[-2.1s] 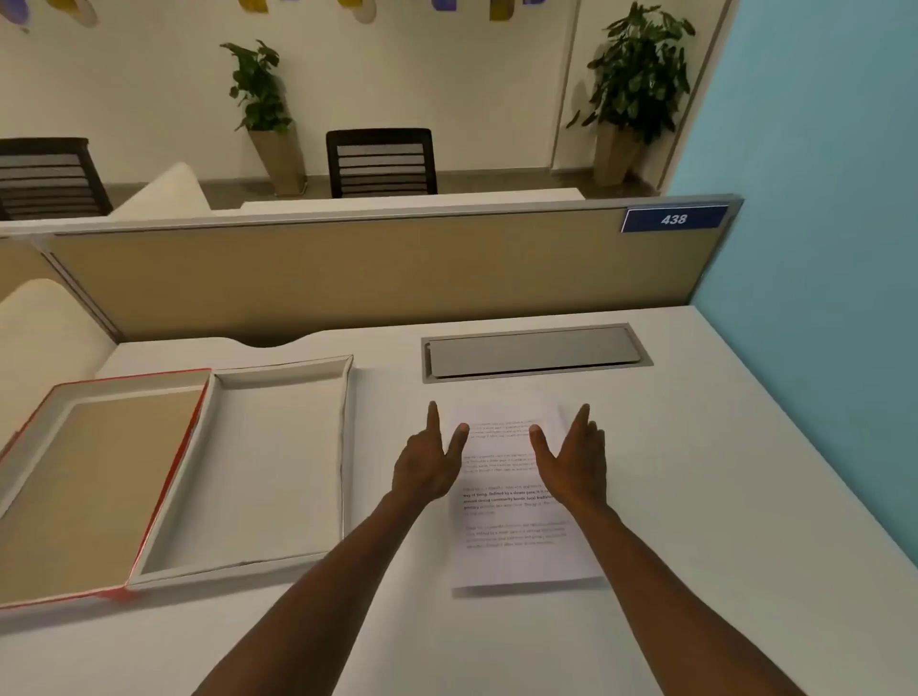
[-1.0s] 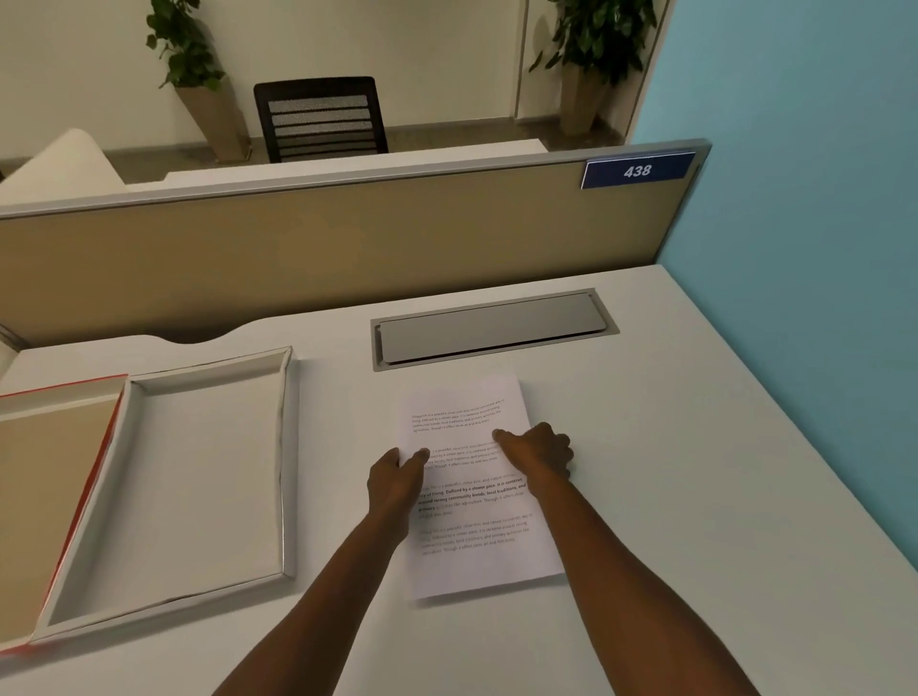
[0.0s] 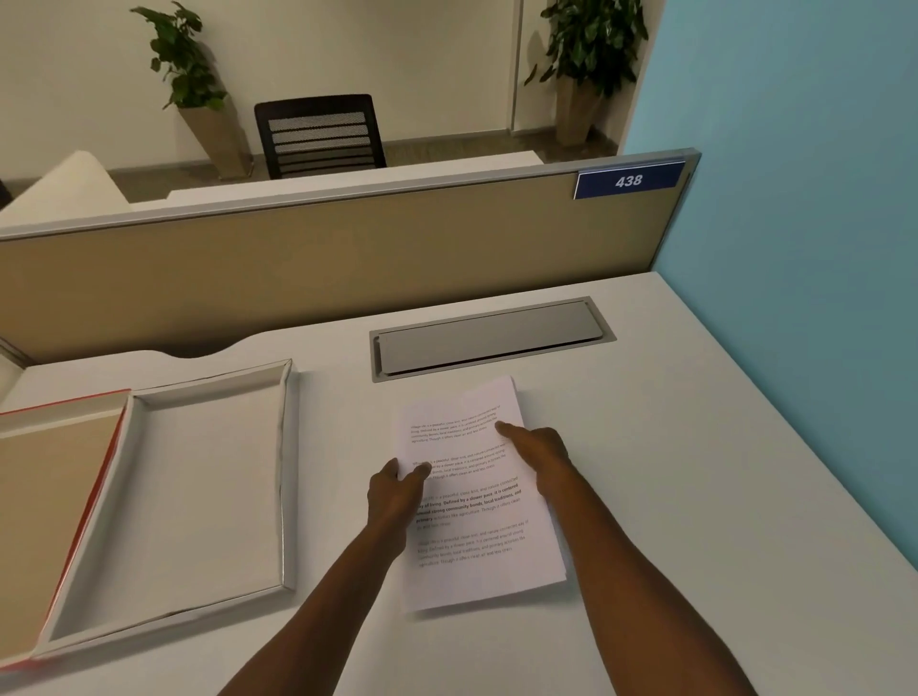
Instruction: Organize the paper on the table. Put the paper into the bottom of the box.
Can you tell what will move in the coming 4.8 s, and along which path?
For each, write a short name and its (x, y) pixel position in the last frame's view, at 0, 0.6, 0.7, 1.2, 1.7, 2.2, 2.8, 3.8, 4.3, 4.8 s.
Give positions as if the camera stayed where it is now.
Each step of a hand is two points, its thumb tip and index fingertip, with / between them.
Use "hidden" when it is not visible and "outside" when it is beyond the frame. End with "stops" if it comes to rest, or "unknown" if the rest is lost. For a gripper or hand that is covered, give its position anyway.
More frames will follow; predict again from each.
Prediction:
stack of printed white paper: (472, 489) (459, 477) (460, 468) (462, 466) (463, 481) (467, 492) (238, 588) outside outside outside
left hand: (424, 461)/(394, 462) (403, 421)/(417, 426) (405, 414)/(418, 415) (418, 447)/(407, 414) (425, 474)/(407, 436) (413, 498)/(408, 464) (254, 490)/(244, 471) (101, 494)/(112, 479) (138, 493)/(124, 472) (156, 514)/(120, 473)
right hand: (501, 428)/(515, 442) (512, 427)/(513, 412) (518, 420)/(519, 406) (526, 438)/(532, 405) (519, 453)/(533, 419) (535, 484)/(542, 447) (407, 478)/(405, 455) (211, 470)/(244, 456) (213, 481)/(255, 456) (197, 513)/(232, 451)

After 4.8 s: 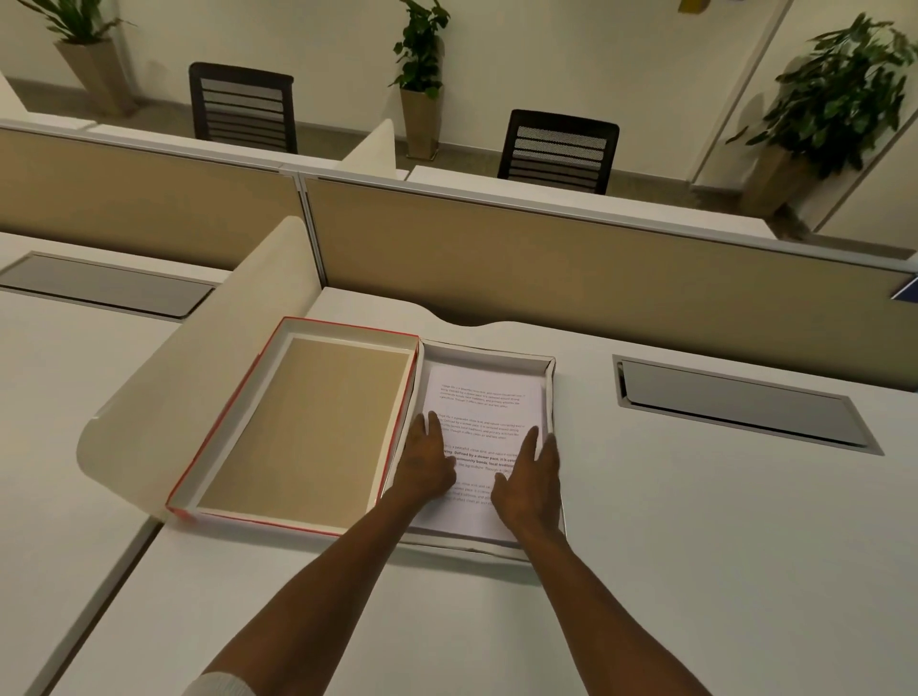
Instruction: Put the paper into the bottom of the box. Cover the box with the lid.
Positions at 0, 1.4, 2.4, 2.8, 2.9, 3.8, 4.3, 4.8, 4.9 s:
stack of printed white paper: (478, 448) (415, 500) (415, 500) (415, 500) (415, 500) hidden hidden hidden hidden
orange-edged box lid: (307, 428) (321, 426) (351, 393) (404, 400) (406, 400) (493, 425) (486, 439) stops
left hand: (455, 457)/(430, 410) (236, 450)/(204, 425) (351, 386)/(326, 337) (338, 383)/(343, 400) (338, 422)/(340, 446) (403, 440)/(392, 424) (408, 465)/(390, 436) (421, 464)/(389, 432) (432, 469)/(397, 415)
right hand: (495, 471)/(532, 429) (368, 532)/(373, 493) (349, 356)/(373, 345) (414, 360)/(416, 358) (422, 364)/(422, 361) (571, 454)/(567, 442) (558, 476)/(570, 451) (549, 481)/(569, 455) (536, 479)/(565, 446)

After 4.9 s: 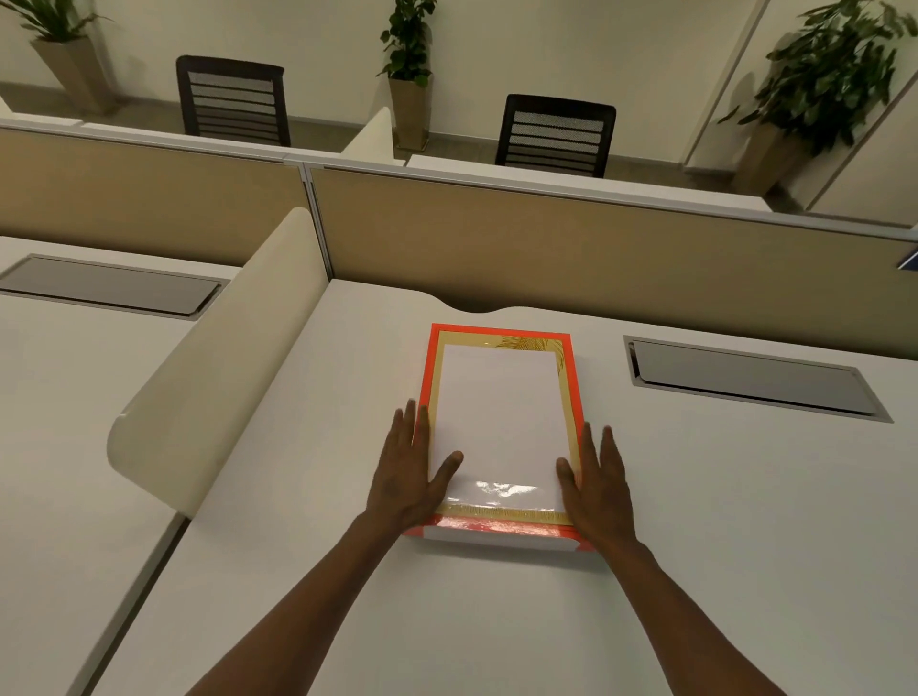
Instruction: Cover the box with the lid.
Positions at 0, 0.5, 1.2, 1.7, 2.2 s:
left hand: (460, 453)/(421, 402) (482, 457)/(454, 405) (483, 452)/(452, 397) (471, 451)/(433, 398) (491, 479)/(473, 421)
right hand: (561, 460)/(588, 427) (535, 415)/(553, 388) (533, 371)/(560, 345) (554, 437)/(579, 439) (530, 483)/(559, 445)

